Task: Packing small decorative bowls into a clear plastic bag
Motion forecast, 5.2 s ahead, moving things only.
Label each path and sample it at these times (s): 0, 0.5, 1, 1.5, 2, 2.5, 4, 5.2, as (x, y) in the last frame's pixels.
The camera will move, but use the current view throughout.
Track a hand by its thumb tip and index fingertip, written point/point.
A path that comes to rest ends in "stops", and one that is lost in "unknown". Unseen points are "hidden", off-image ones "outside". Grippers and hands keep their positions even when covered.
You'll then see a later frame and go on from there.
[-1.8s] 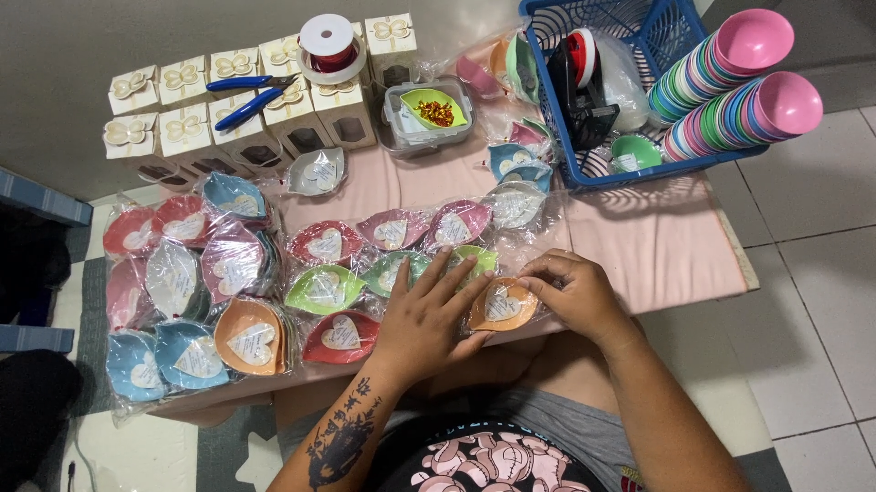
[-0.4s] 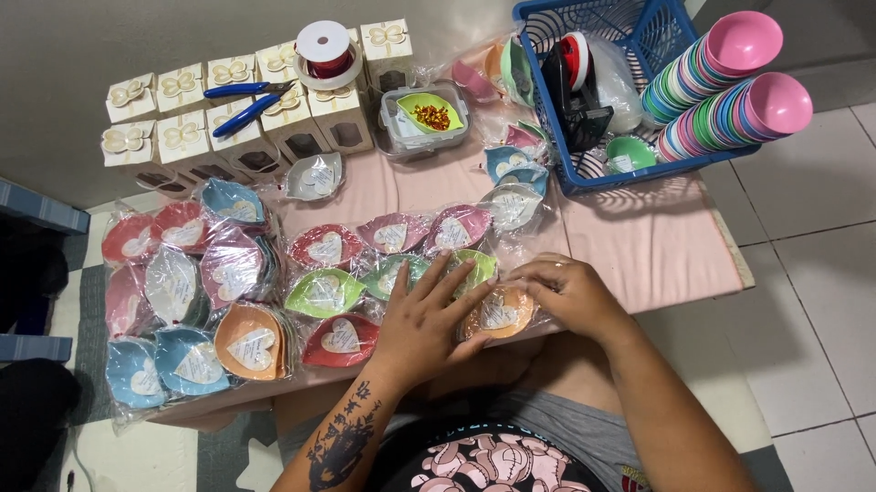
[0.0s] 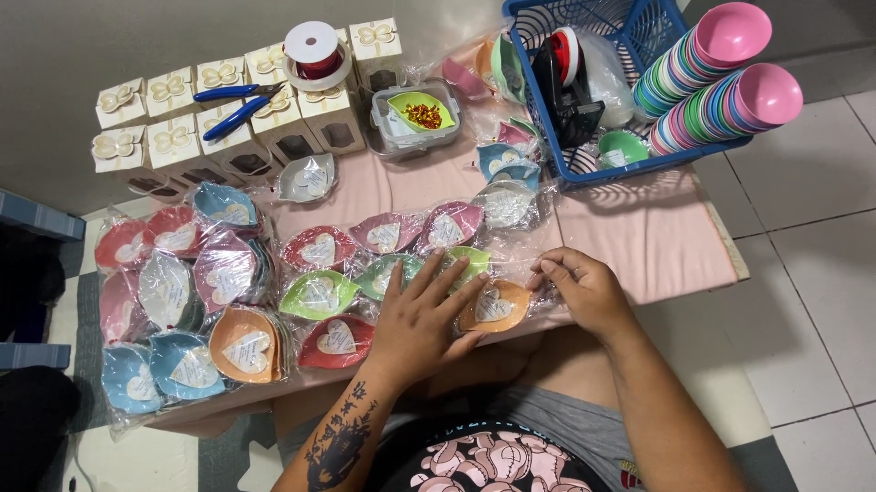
left hand: (485, 334)/(487, 275) (486, 336)/(487, 277) (483, 341)/(487, 276) (484, 342)/(487, 277) (484, 342)/(487, 276) (490, 342)/(489, 277) (495, 295)/(488, 246) (496, 268)/(468, 221)
right hand: (543, 266)/(531, 269) (592, 280)/(554, 282) (538, 313)/(530, 302) (529, 314)/(539, 309) (523, 311)/(527, 307) (524, 312)/(519, 292) (531, 297)/(532, 290) (545, 299)/(528, 305)

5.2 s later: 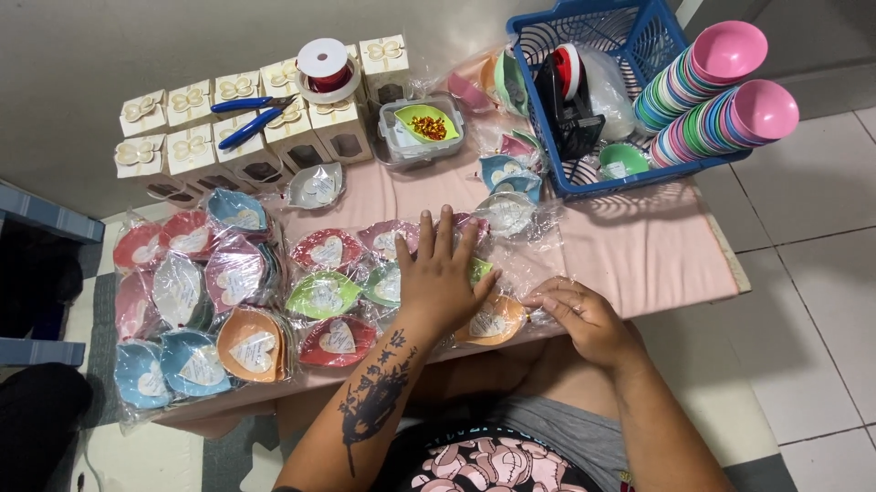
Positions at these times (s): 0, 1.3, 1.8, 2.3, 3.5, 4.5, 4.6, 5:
clear plastic bag of colorful bowls: (411, 287) (423, 283) (419, 281) (419, 281) (419, 281) (437, 290) stops
white leaf-shaped bowl: (315, 186) (315, 186) (315, 186) (316, 184) (429, 238) (582, 284) (576, 289) (562, 312)
orange leaf-shaped bowl: (490, 321) (490, 321) (490, 321) (490, 321) (490, 321) (504, 336) (497, 349) (495, 353)
left hand: (498, 269)/(471, 223) (389, 308)/(371, 262) unknown
right hand: (545, 300)/(529, 306) (557, 286)/(538, 292) (517, 263)/(526, 245) (327, 204)/(318, 190) (454, 251)/(444, 241) (611, 287)/(612, 262) (603, 293)/(604, 265) (578, 321)/(583, 289)

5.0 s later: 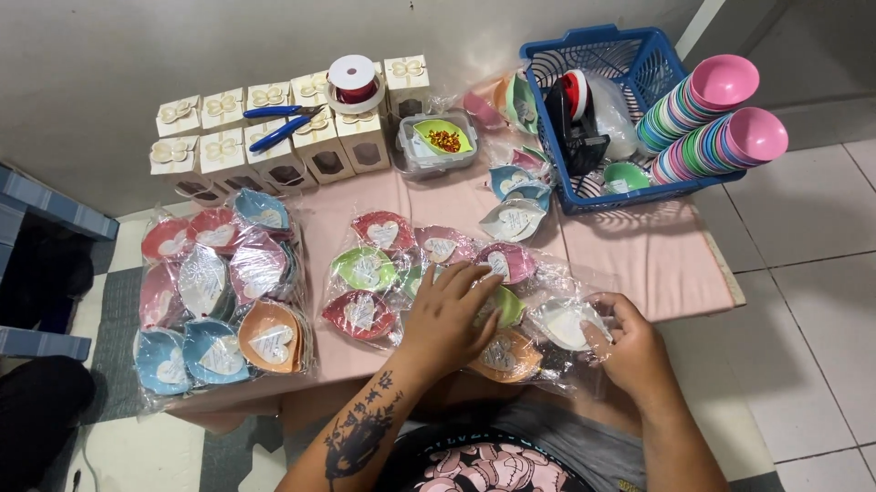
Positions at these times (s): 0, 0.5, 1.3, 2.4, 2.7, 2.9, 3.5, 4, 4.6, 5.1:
clear plastic bag of colorful bowls: (449, 298) (450, 294) (453, 297) (454, 298) (451, 296) (451, 296) (471, 315) stops
white leaf-shaped bowl: (568, 323) (571, 311) (535, 296) (452, 271) (440, 264) (436, 267) (457, 291) (446, 289) (442, 293) (429, 287)
orange leaf-shaped bowl: (505, 357) hidden hidden (496, 349) (496, 349) (496, 349) (529, 372) (528, 378) (534, 372) (525, 379)
left hand: (497, 312)/(504, 274) (552, 336)/(541, 295) (572, 321)/(573, 317) (433, 307)/(413, 264) (429, 305)/(410, 258) (426, 303)/(410, 261) (430, 312)/(424, 275) (417, 282)/(395, 245) (436, 313)/(402, 254) (432, 313)/(390, 250)
right hand: (585, 331)/(590, 300) (597, 319)/(591, 292) (572, 347)/(563, 306) (498, 321)/(502, 291) (496, 317)/(493, 277) (493, 316)/(485, 280) (510, 325)/(504, 300) (512, 333)/(486, 297) (490, 322)/(492, 303) (481, 325)/(472, 313)

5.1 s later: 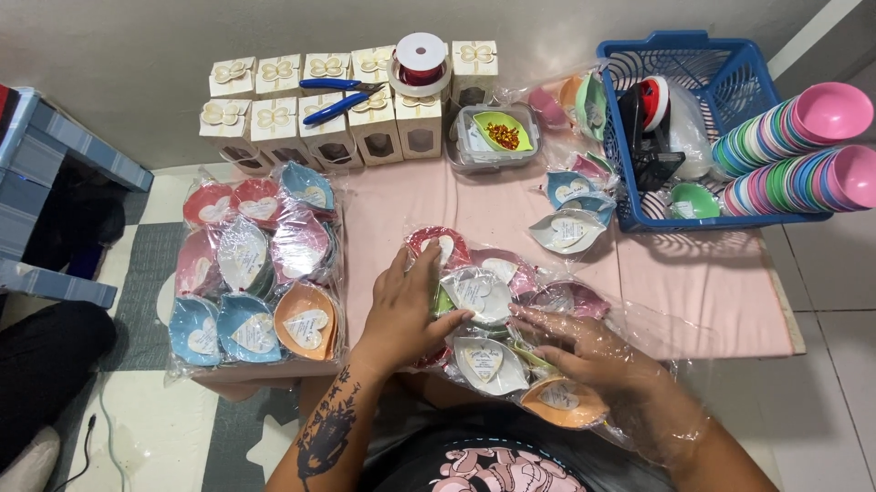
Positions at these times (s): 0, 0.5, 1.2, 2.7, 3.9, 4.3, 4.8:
white leaf-shaped bowl: (478, 294) (481, 297) (484, 302) (490, 290) (486, 283) (487, 273) (487, 275)
orange leaf-shaped bowl: (564, 402) (564, 398) (564, 398) (569, 389) (576, 377) stops
left hand: (471, 318)/(434, 246) (471, 315)/(437, 305) (466, 311)/(437, 303) (466, 299)/(438, 293) (467, 298)/(440, 303) (456, 288)/(446, 261) (446, 279)/(441, 278)
right hand: (524, 339)/(512, 322) (517, 348)/(519, 316) (521, 341)/(511, 314) (527, 317)/(519, 278) (520, 310)/(510, 293) (530, 302)/(526, 286) (528, 300)/(529, 295)

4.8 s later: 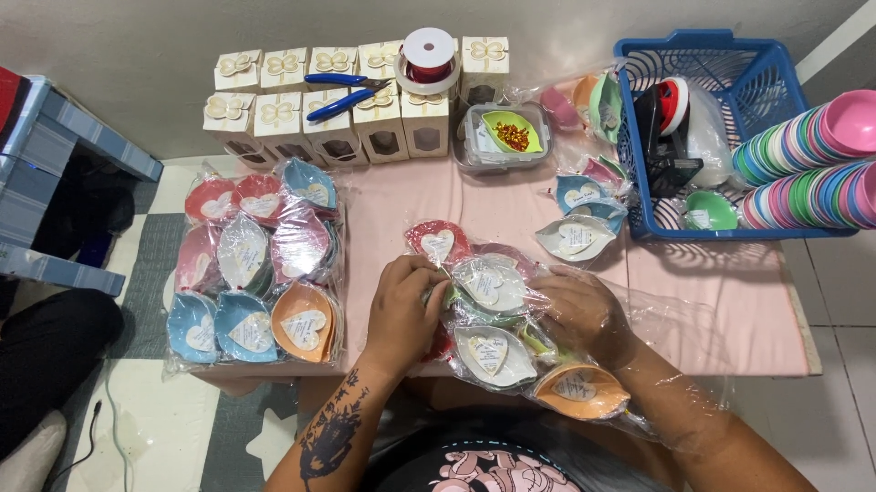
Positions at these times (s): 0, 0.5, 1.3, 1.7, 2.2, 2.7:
right hand: (531, 308)/(532, 303) (529, 308)/(532, 303) (524, 338)/(508, 301) (524, 315)/(511, 297) (532, 305)/(529, 295) (528, 301)/(526, 297)

